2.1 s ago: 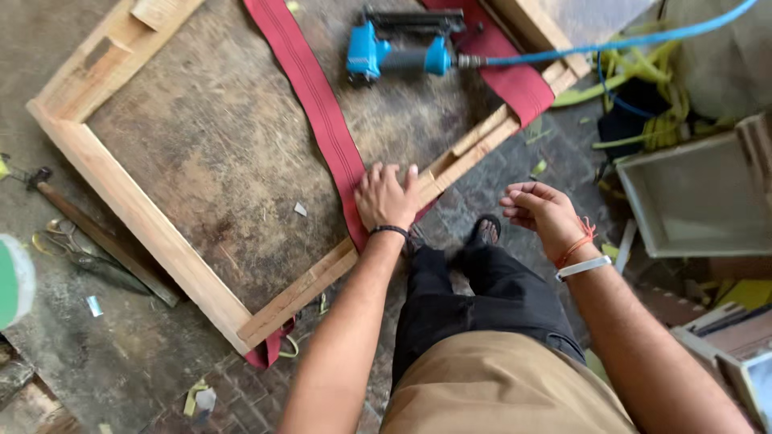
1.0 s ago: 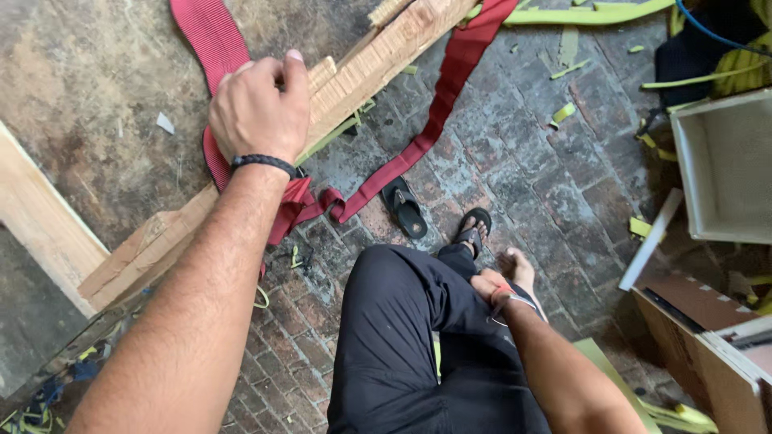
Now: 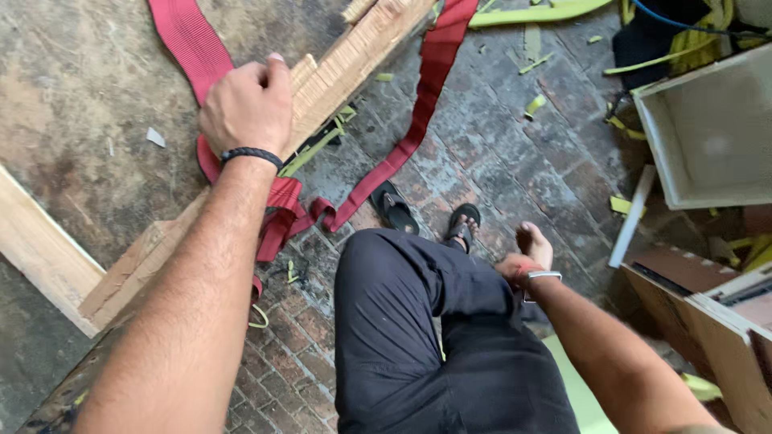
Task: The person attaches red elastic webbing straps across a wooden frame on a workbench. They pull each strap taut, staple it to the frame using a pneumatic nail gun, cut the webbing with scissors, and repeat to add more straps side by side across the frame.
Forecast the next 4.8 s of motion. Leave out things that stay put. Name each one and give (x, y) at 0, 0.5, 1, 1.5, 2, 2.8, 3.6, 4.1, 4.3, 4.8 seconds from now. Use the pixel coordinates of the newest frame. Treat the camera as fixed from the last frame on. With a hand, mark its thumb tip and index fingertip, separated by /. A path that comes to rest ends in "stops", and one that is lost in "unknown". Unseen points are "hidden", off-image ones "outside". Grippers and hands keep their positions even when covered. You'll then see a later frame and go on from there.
red elastic webbing strap: (191, 42) (192, 53) (189, 52) (186, 48) (186, 51) (190, 58) (189, 55) (189, 55) (191, 58) (185, 50)
right hand: (471, 258)/(478, 266) (501, 203)/(494, 214) (502, 199)/(491, 202) (491, 211)/(482, 216) (456, 242)/(459, 247) (451, 259)/(456, 257) (451, 266)/(454, 262) (458, 275)/(460, 268) (445, 265)/(444, 255) (454, 267)/(454, 262)

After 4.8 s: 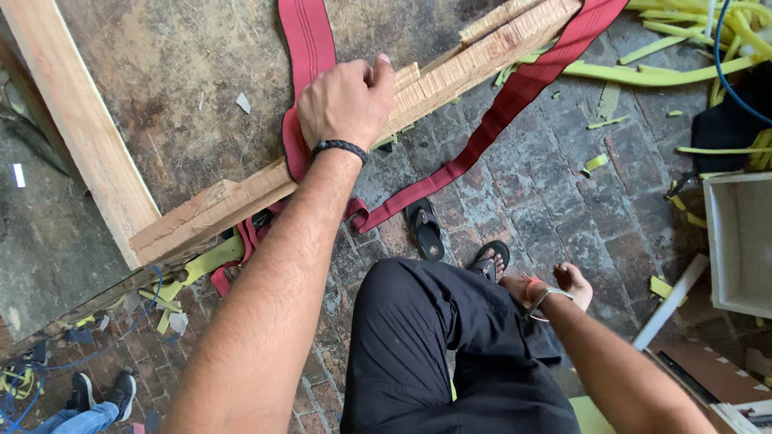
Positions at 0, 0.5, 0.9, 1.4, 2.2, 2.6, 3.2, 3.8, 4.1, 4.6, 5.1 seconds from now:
red elastic webbing strap: (308, 42) (307, 39) (294, 17) outside outside outside outside outside outside outside outside
left hand: (380, 57)/(375, 93) (385, 59)/(375, 95) (384, 56)/(371, 84) (391, 60)/(379, 90) (355, 58)/(316, 53) outside outside outside outside outside outside
right hand: (485, 306)/(484, 301) (498, 307)/(498, 309) (461, 238)/(465, 237) (528, 170)/(522, 178) outside outside outside outside unknown

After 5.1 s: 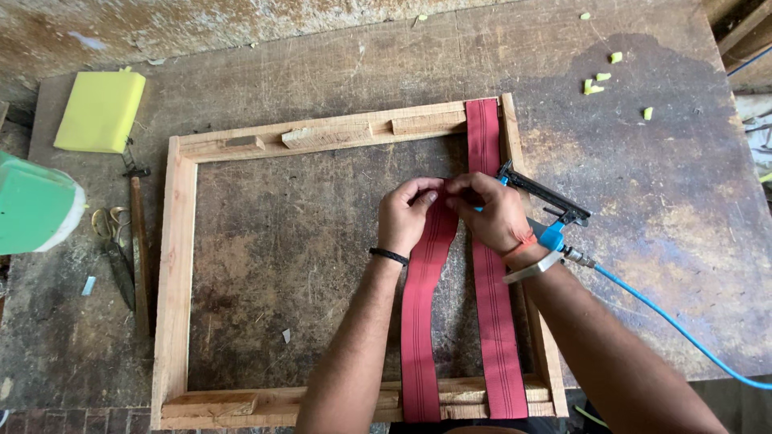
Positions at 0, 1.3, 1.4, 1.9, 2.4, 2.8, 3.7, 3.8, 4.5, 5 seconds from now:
blue pneumatic nail gun: (540, 215) (512, 196) (523, 178) (481, 107) (468, 108) (452, 110) (572, 237) (574, 245) stops
red elastic webbing strap: (420, 295) (440, 238) (444, 237) (452, 236) (450, 238) (449, 238) (427, 252) stops
red elastic webbing strap: (492, 283) (492, 283) (492, 283) (492, 283) (492, 283) (492, 283) (492, 283) (479, 240) (495, 234) (490, 241)
left hand: (435, 194)/(437, 183) (439, 113)/(438, 113) (443, 115)/(441, 116) (446, 114)/(440, 114) (431, 116)/(433, 112) (416, 113)/(420, 110) (485, 244)/(460, 230) (489, 251)/(484, 248) (518, 298)/(532, 320) (514, 366)/(523, 388)
right hand: (452, 204)/(457, 186) (513, 229)/(532, 192) (510, 204)/(530, 181) (474, 128)/(484, 130) (462, 131)/(473, 137) (445, 131)/(453, 138) (556, 273)/(564, 240) (546, 327)/(550, 289) (536, 324)/(537, 312) (527, 301)/(532, 298)

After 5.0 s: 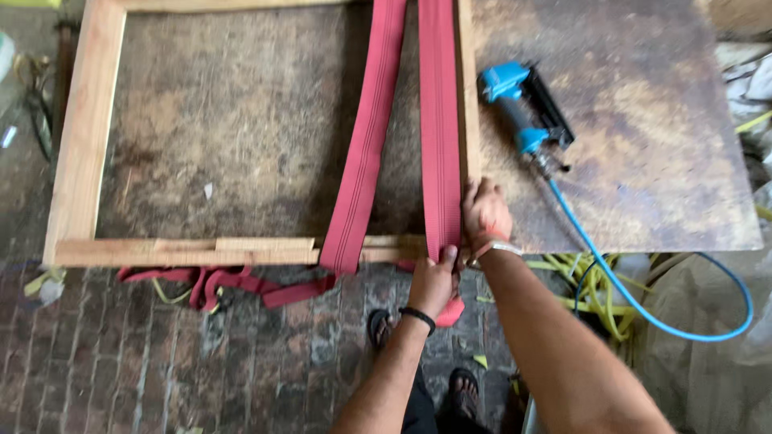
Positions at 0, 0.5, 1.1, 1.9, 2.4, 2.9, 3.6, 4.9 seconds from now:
blue pneumatic nail gun: (523, 111) (523, 111) (522, 96) (490, 317) (471, 313) (465, 296) (495, 134) (495, 134)
red elastic webbing strap: (369, 127) (369, 127) (369, 127) (369, 127) (369, 127) (369, 127) (369, 127) (399, 132)
red elastic webbing strap: (440, 121) (437, 148) (441, 128) (450, 158) (454, 161) (454, 156) (445, 119) (445, 119)
left hand: (452, 247)/(459, 269) (448, 263)/(452, 286) (458, 284)/(457, 298) (464, 289)/(452, 311) (458, 296)/(459, 303) (468, 296)/(472, 300) (377, 197)/(379, 185) (413, 265)/(421, 279)
right hand: (473, 182)/(481, 188) (469, 179)/(476, 185) (492, 139)/(530, 86) (475, 349)/(482, 364) (457, 345)/(465, 351) (457, 325)/(469, 325) (428, 249)/(452, 189) (429, 244)/(428, 185)

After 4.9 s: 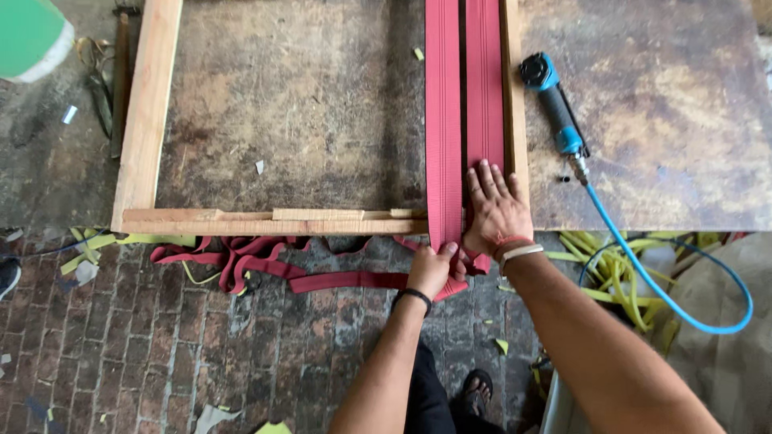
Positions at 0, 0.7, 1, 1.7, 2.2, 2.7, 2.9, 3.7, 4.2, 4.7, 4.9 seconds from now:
blue pneumatic nail gun: (555, 106) (548, 80) (553, 91) (488, 273) (468, 272) (495, 263) (536, 215) (480, 56) (493, 80) stops
red elastic webbing strap: (443, 115) (443, 102) (444, 98) (448, 137) (452, 136) (450, 125) (446, 113) (435, 128) stops
brass-handled scissors: (99, 87) (99, 87) (99, 87) (99, 87) (99, 87) (99, 87) (99, 87) (99, 87) (99, 87) (99, 87) (91, 73)
left hand: (454, 243)/(460, 258) (457, 255)/(458, 268) (461, 261)/(461, 273) (465, 263)/(466, 281) (462, 267)/(468, 275) (469, 261)/(468, 275) (448, 275)/(443, 274) (369, 248)/(367, 244) (275, 239)/(282, 234) (134, 145)/(133, 141) (127, 109)/(117, 104)
right hand: (471, 222)/(472, 165) (530, 127)/(561, 99) (539, 115)/(568, 94) (479, 304)/(493, 306) (461, 303)/(479, 309) (483, 295)/(500, 299) (526, 254)/(543, 219) (459, 113)/(453, 84) (359, 159)/(350, 147) (265, 161)/(269, 151) (271, 172)/(279, 161)

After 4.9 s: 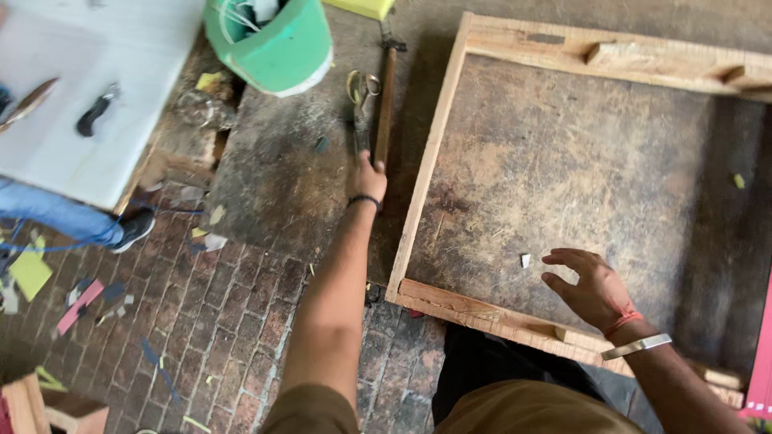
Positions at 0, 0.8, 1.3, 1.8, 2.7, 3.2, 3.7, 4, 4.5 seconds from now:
red elastic webbing strap: (761, 368) (761, 368) (761, 368) (761, 368) (761, 368) (761, 368) (761, 368) outside outside
brass-handled scissors: (361, 115) (415, 162) outside outside outside outside outside outside outside
left hand: (378, 153)/(364, 143) (424, 212)/(413, 213) (656, 416)/(666, 400) outside (729, 417)/(711, 405) (723, 413)/(703, 400) (719, 418)/(696, 411) (676, 382)/(650, 367) (680, 391)/(666, 382)
right hand: (545, 276)/(546, 261) (592, 333)/(598, 310) outside outside outside outside outside outside outside

